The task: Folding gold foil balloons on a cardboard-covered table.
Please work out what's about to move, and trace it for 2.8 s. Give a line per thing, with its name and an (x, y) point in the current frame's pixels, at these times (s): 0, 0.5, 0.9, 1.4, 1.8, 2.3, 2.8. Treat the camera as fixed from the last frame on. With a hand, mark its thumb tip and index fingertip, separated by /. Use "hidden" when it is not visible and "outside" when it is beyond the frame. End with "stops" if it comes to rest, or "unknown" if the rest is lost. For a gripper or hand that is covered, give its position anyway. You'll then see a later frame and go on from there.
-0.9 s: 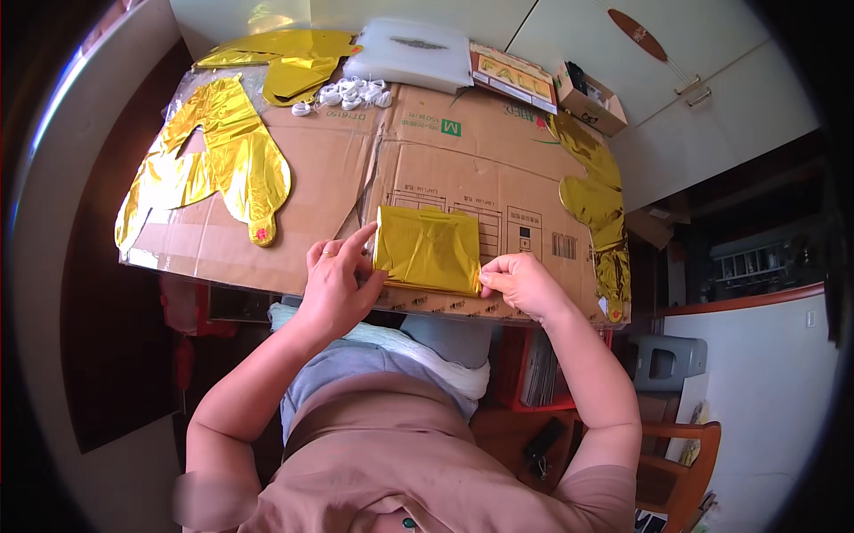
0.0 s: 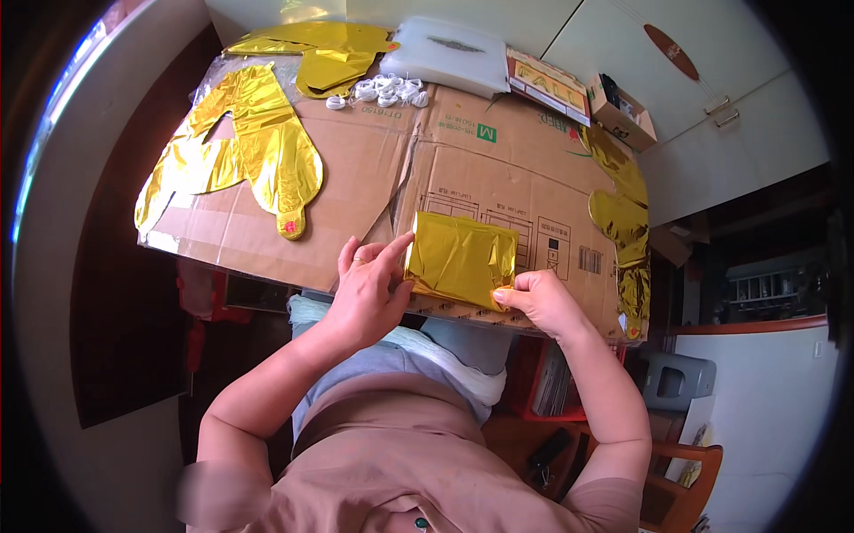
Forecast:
left hand: (406, 286)/(410, 233) (460, 284)/(469, 241) (456, 286)/(454, 235) (454, 289)/(437, 223) stops
right hand: (494, 293)/(502, 305) (510, 291)/(525, 285) (467, 279)/(493, 230) (470, 279)/(499, 231) (518, 252)/(523, 227) (508, 298)/(511, 302) (506, 275)/(510, 279)

